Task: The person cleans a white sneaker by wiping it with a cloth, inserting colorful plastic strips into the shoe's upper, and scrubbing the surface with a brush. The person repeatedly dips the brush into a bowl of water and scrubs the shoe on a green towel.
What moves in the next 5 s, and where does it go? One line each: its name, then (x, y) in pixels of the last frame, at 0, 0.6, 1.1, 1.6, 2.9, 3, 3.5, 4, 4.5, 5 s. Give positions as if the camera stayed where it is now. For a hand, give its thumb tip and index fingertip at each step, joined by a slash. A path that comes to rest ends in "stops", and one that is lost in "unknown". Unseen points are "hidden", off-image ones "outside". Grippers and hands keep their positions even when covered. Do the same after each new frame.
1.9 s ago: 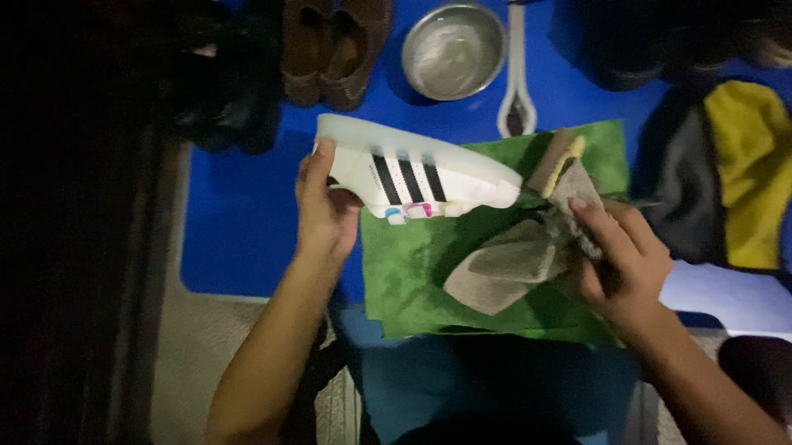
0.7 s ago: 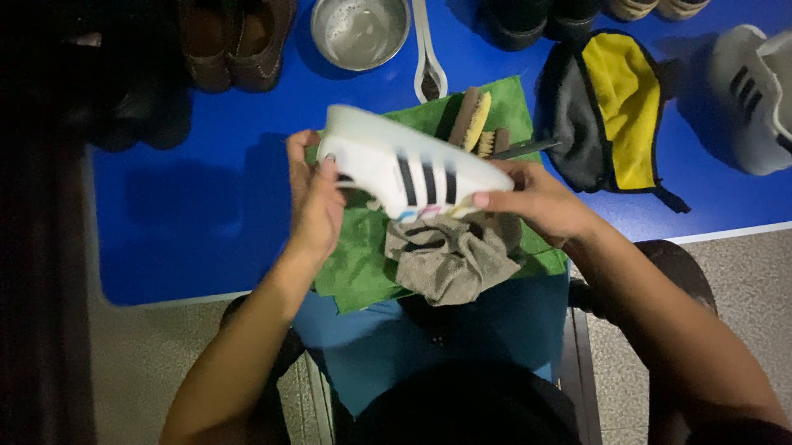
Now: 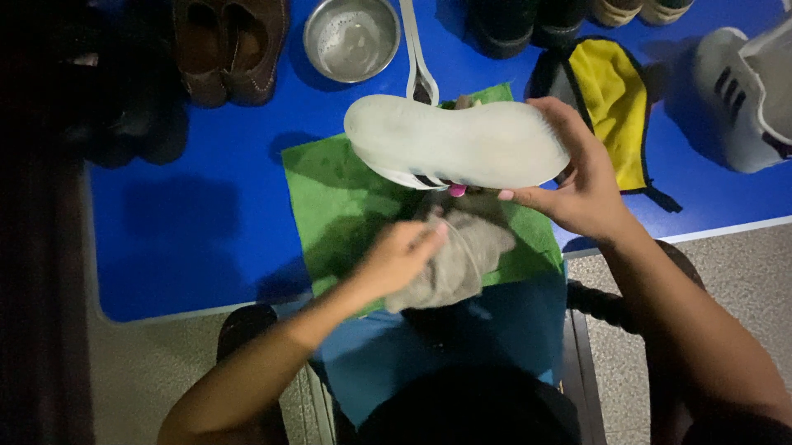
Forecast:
white sneaker with black stripes and colorful straps: (455, 145) (441, 187) (450, 172) (429, 168) (421, 167) (430, 167) (436, 164) (421, 159) (437, 168) (427, 216)
grey cloth: (452, 257) (349, 173) (379, 181) (353, 267) (390, 236) stops
left hand: (442, 228)/(430, 258) (345, 182)/(349, 138) (464, 274)/(471, 245) (268, 233)/(252, 196) (283, 195)/(343, 145) (279, 184)/(346, 149) (357, 195)/(342, 164) (377, 211)/(316, 140) (401, 211)/(339, 158) (378, 224)/(362, 201)
right hand: (498, 196)/(528, 104) (481, 236)/(512, 159) (467, 225)/(507, 147) (483, 228)/(516, 154) (499, 229)/(508, 204) (502, 210)/(507, 209) (500, 174)/(523, 129) (479, 188)/(507, 122) (507, 148)/(522, 101) (478, 177)/(483, 123)

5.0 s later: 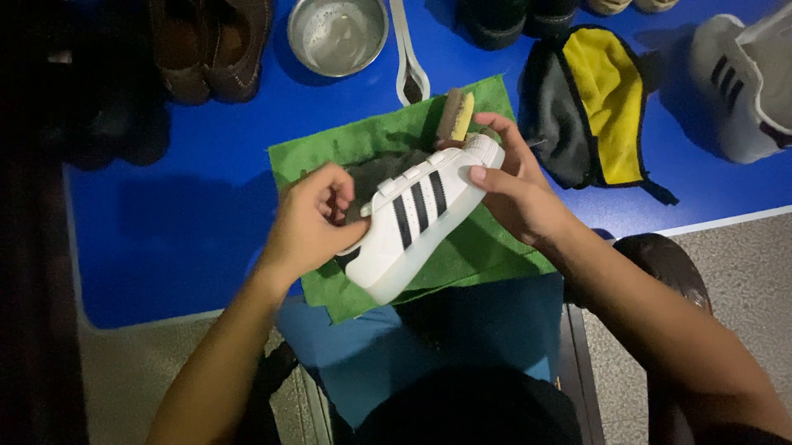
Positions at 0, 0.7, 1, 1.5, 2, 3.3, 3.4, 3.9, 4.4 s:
white sneaker with black stripes and colorful straps: (418, 216) (413, 226) (405, 217) (394, 205) (403, 213) (371, 164) (379, 188) (385, 187) (389, 187)
wooden brush with tufted pale bristles: hidden (482, 174) (482, 174) (485, 172) (502, 179) (489, 165) stops
thin black-handled brush: hidden hidden hidden hidden (484, 163) hidden hidden (505, 148) (505, 148)
left hand: (368, 225)/(350, 202) (375, 229)/(403, 171) (378, 212)/(396, 164) (380, 195)/(382, 156) (381, 208)/(394, 160) (350, 188)/(376, 158) (362, 198)/(395, 170) (366, 217)/(397, 171) (371, 210)/(398, 182)
right hand: (470, 175)/(474, 118) (472, 147)/(457, 99) (495, 209)/(483, 128) (485, 203)/(477, 128) (500, 197)/(498, 139) (482, 150)/(504, 127) (450, 133)/(449, 96) (429, 137)/(441, 82) (326, 46)/(330, 22)

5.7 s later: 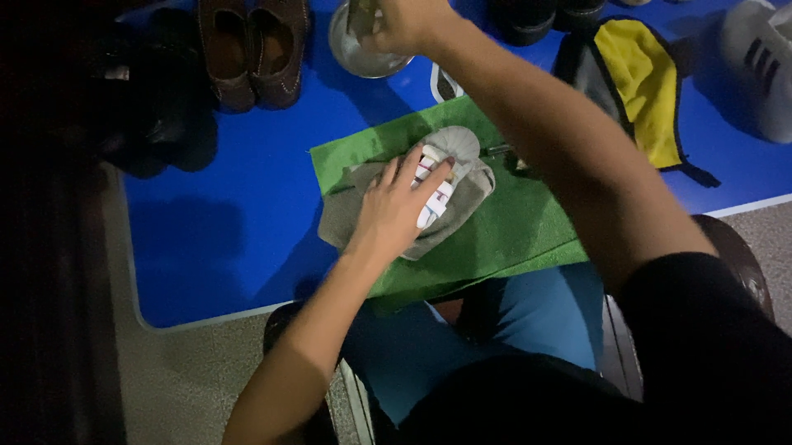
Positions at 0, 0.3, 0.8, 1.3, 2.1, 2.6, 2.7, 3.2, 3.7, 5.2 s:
white sneaker with black stripes and colorful straps: (436, 179) (435, 177) (430, 179) (432, 189) (438, 175) (422, 172) (422, 166) (431, 198) (423, 181) (450, 186)
wooden brush with dense yellow bristles: (361, 17) (364, 32) (493, 96) (497, 113) stops
left hand: (409, 207)/(446, 164) (411, 207)/(444, 166) (423, 207)/(397, 164) (400, 213)/(408, 162) (400, 204)/(402, 168) (386, 196)/(391, 158) (384, 191)/(387, 161) (409, 202)/(402, 157) (387, 187)/(390, 141) (440, 215)/(435, 157)
right hand: (367, 43)/(362, 18) (357, 61)/(361, 29) (492, 137)/(492, 101) (442, 152)/(411, 151) (478, 215)/(485, 206) (439, 188)/(446, 187) (473, 201)/(471, 205) (426, 183)/(417, 168) (429, 189)/(436, 190) (459, 230)/(476, 198)

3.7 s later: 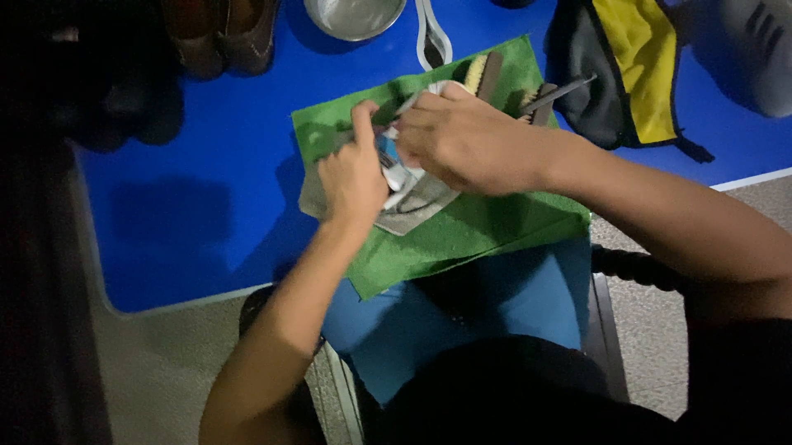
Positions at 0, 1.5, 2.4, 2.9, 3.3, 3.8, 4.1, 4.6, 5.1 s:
white sneaker with black stripes and colorful straps: (406, 155) (435, 159) (440, 156) (437, 152) (436, 153) (440, 152) (443, 150) stops
left hand: (368, 162)/(370, 110) (425, 190)/(418, 126) (445, 163)/(452, 158) (442, 169)/(454, 163) (435, 168)/(434, 174) (452, 174)/(427, 185) (443, 163)/(444, 143) (447, 172)/(436, 155) (450, 185)/(444, 143)
right hand: (412, 162)/(420, 163) (445, 207)/(463, 171) (461, 170)/(469, 158) (466, 169)/(471, 151) (468, 156)/(465, 138) (475, 155)/(471, 135) (467, 182)/(467, 146) (470, 143)/(467, 125) (473, 135)/(473, 125)

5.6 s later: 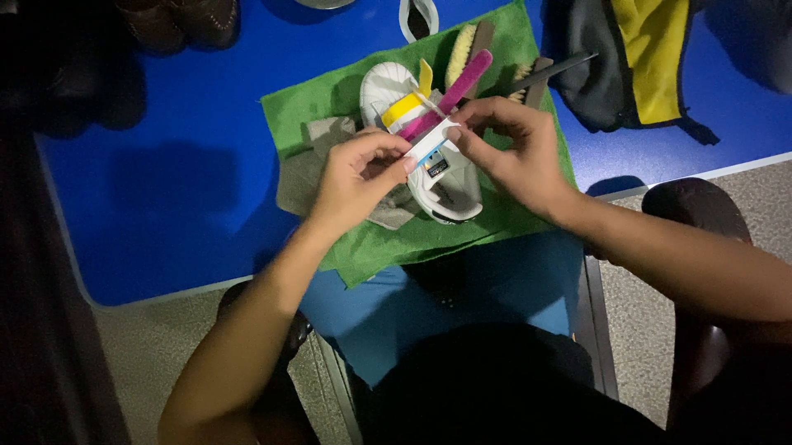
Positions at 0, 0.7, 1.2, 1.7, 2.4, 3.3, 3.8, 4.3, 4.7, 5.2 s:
white sneaker with black stripes and colorful straps: (421, 143) (425, 143) (428, 142) (414, 171) (408, 182) stops
left hand: (413, 163)/(411, 149) (415, 159)/(414, 143) (425, 152)/(424, 147) (436, 181)/(441, 163) (433, 176)/(430, 174) (404, 169)/(392, 157) (400, 174)/(382, 162) (391, 183)/(377, 178) (391, 156)/(387, 177) (395, 164)/(370, 182)
right hand: (452, 131)/(454, 117) (454, 129)/(456, 113) (442, 134)/(449, 128) (437, 170)/(452, 176) (439, 171)/(440, 167) (442, 163)/(434, 146) (425, 156)/(415, 148) (430, 131)/(419, 126) (429, 138)/(419, 135) (425, 134)/(416, 128)

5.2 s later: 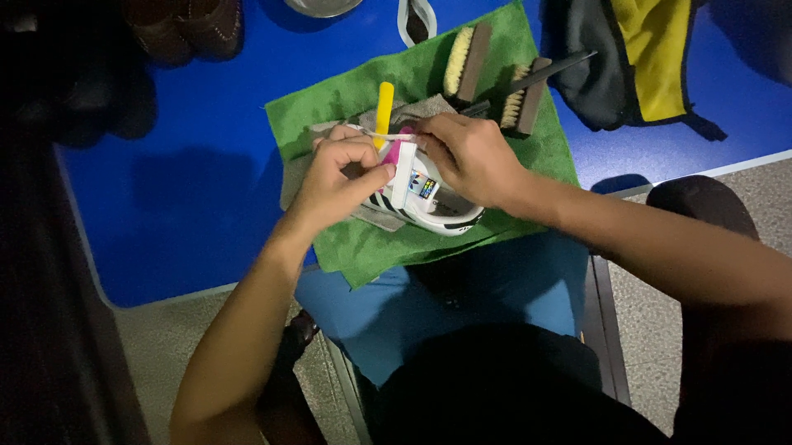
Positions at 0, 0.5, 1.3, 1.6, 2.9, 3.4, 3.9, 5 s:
left hand: (393, 167)/(368, 185) (359, 150)/(366, 148) (381, 191)/(374, 166) (384, 176)/(371, 178) (391, 142)/(408, 128) (399, 149)/(406, 152) (394, 165)/(402, 123) (400, 167)/(407, 150)
right hand: (422, 136)/(413, 131) (435, 122)/(432, 122) (395, 161)/(383, 146) (392, 162)/(377, 159) (401, 138)/(391, 128) (414, 127)/(389, 117) (402, 133)/(389, 119) (400, 127)/(392, 115)

